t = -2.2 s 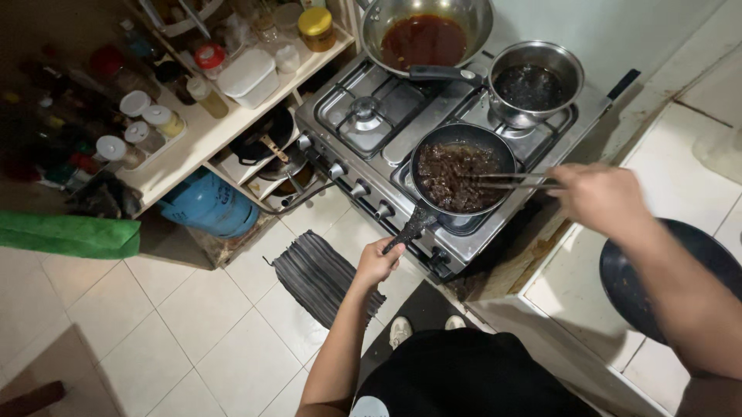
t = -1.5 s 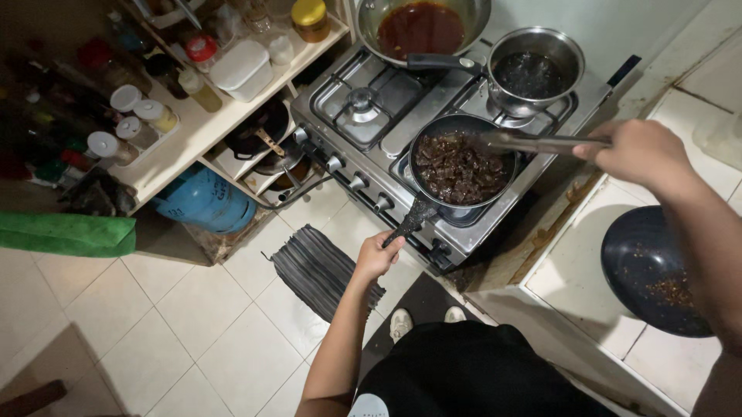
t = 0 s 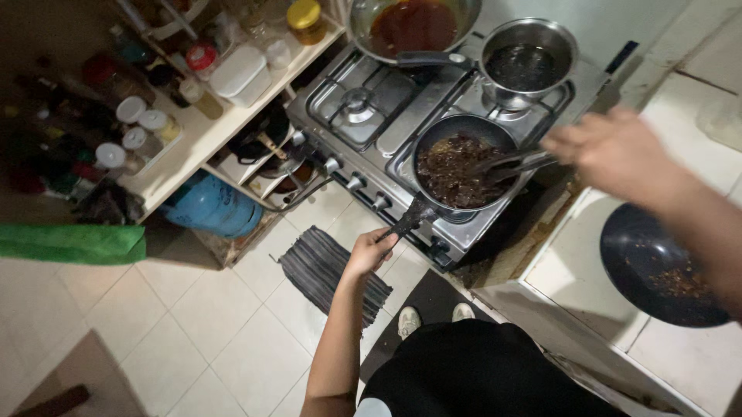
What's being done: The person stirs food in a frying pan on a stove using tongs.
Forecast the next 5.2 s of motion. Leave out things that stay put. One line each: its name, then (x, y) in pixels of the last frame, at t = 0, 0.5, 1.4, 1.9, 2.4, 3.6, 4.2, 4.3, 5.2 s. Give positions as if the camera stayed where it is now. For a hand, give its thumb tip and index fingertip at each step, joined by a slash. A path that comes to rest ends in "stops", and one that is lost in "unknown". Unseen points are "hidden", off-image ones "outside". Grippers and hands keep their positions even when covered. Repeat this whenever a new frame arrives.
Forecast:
metal tongs: (524, 161) (541, 161) (513, 153) (479, 188) (492, 173) (497, 166) (518, 158) (517, 159) (456, 186)
left hand: (396, 234)/(400, 232) (395, 235)/(399, 233) (397, 229)/(400, 236) (428, 246)/(427, 253) (428, 247)/(428, 255) (419, 243)/(421, 250) (415, 244)/(425, 250) (412, 244)/(421, 251) (438, 249)/(441, 257)
right hand: (581, 153)/(545, 144) (604, 155)/(563, 135) (569, 149)/(540, 140) (525, 229)/(506, 195) (523, 213)/(513, 174) (523, 185)/(526, 180) (581, 145)/(549, 127) (571, 142)/(538, 130) (464, 236)/(476, 200)

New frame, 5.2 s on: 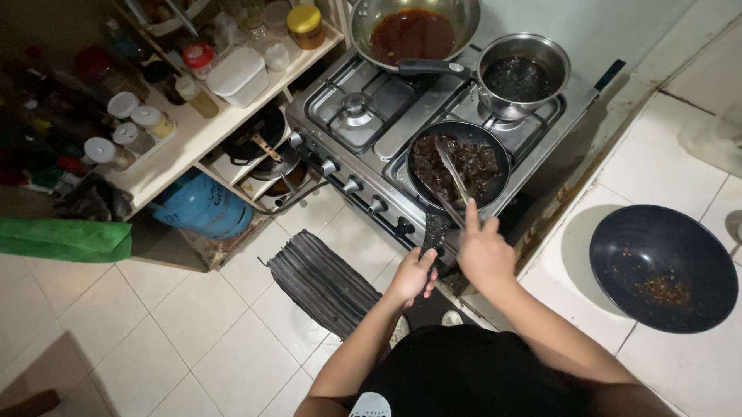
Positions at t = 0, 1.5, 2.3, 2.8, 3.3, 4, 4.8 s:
metal tongs: (454, 188) (531, 175) (504, 155) (531, 179) (530, 188) (519, 163) (474, 196)
left hand: (435, 250)/(437, 258) (417, 247)/(421, 254) (404, 246)/(404, 254) (405, 245)/(404, 255) (404, 242)/(403, 252) (405, 242)/(402, 253) (431, 251)/(434, 257)
right hand: (461, 237)/(474, 202) (557, 201)/(562, 180) (529, 168)/(535, 156) (569, 194)/(566, 170) (577, 193)/(559, 177) (568, 159)/(550, 146) (506, 251)/(496, 207)

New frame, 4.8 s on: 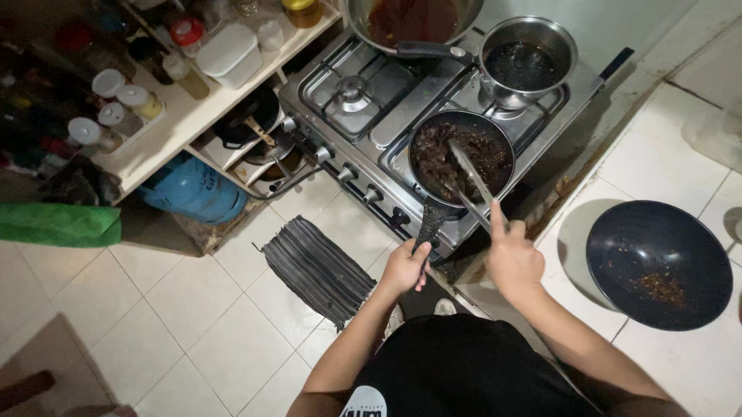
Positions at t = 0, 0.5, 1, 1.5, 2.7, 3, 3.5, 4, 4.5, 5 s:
metal tongs: (473, 189) (489, 175) (485, 192) (525, 170) (526, 172) (487, 177) (518, 172) (513, 169) (468, 185) (491, 174)
left hand: (427, 243)/(430, 249) (420, 243)/(424, 248) (413, 241)/(416, 249) (413, 241)/(416, 249) (410, 239)/(412, 247) (408, 238)/(407, 248) (405, 237)/(405, 248) (405, 235)/(407, 244) (421, 242)/(424, 249) (415, 242)/(417, 245)
right hand: (503, 245)/(495, 201) (501, 213)/(515, 179) (508, 220)/(515, 196) (537, 201)/(553, 173) (559, 182)/(559, 194) (513, 194)/(511, 200) (565, 172)/(548, 161) (554, 167)/(536, 151) (487, 234)/(491, 198) (506, 209)/(520, 179)

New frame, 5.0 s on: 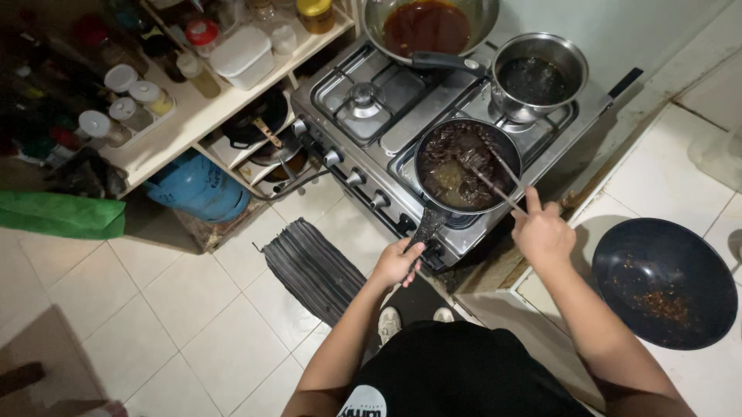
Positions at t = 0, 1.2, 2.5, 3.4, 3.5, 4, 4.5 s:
metal tongs: (501, 180) (542, 182) (497, 170) (523, 164) (532, 158) (496, 151) (511, 163)
left hand: (422, 245)/(424, 248) (415, 238)/(419, 243) (426, 237)/(430, 245) (419, 235)/(422, 243) (416, 234)/(420, 241) (389, 233)/(385, 244) (395, 230)/(397, 237)
right hand: (515, 215)/(530, 185) (607, 196)/(576, 164) (501, 201)/(520, 175) (547, 181)/(556, 174) (549, 175)/(563, 168) (523, 157)/(537, 141) (536, 168)/(538, 149)

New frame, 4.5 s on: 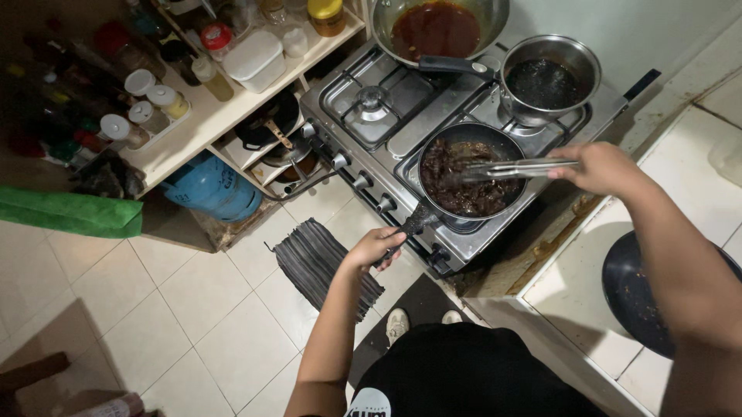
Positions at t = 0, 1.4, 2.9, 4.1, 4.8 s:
metal tongs: (522, 169) (504, 172) (514, 191) (557, 157) (482, 197)
left hand: (403, 235)/(405, 242) (433, 244)/(437, 248) (433, 242)/(436, 245) (432, 239)/(435, 247) (453, 246)/(454, 257)
right hand: (548, 175)/(550, 155) (529, 192)/(541, 192) (539, 237)/(549, 214) (584, 179)/(593, 156) (505, 244)/(505, 208)

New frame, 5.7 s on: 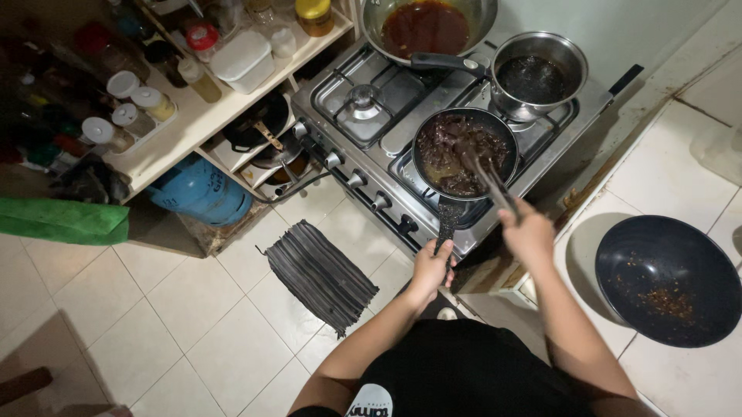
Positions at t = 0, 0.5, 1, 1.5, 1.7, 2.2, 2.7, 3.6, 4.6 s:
metal tongs: (493, 185) (510, 180) (510, 176) (478, 179) (483, 166) (480, 177) (501, 180) (455, 166) (485, 169)
left hand: (450, 240)/(452, 248) (446, 237)/(448, 246) (438, 235)/(440, 244) (450, 238)/(452, 244) (451, 238)/(453, 244) (445, 237)/(449, 243) (447, 236)/(450, 244) (463, 242)/(465, 243) (435, 229)/(437, 238)
right hand: (502, 212)/(516, 199) (527, 198)/(534, 179) (544, 189)/(521, 163) (485, 229)/(498, 191) (490, 206)/(509, 178) (500, 199)/(503, 190) (535, 208)/(534, 173) (460, 207)/(479, 173) (502, 191)/(511, 168)

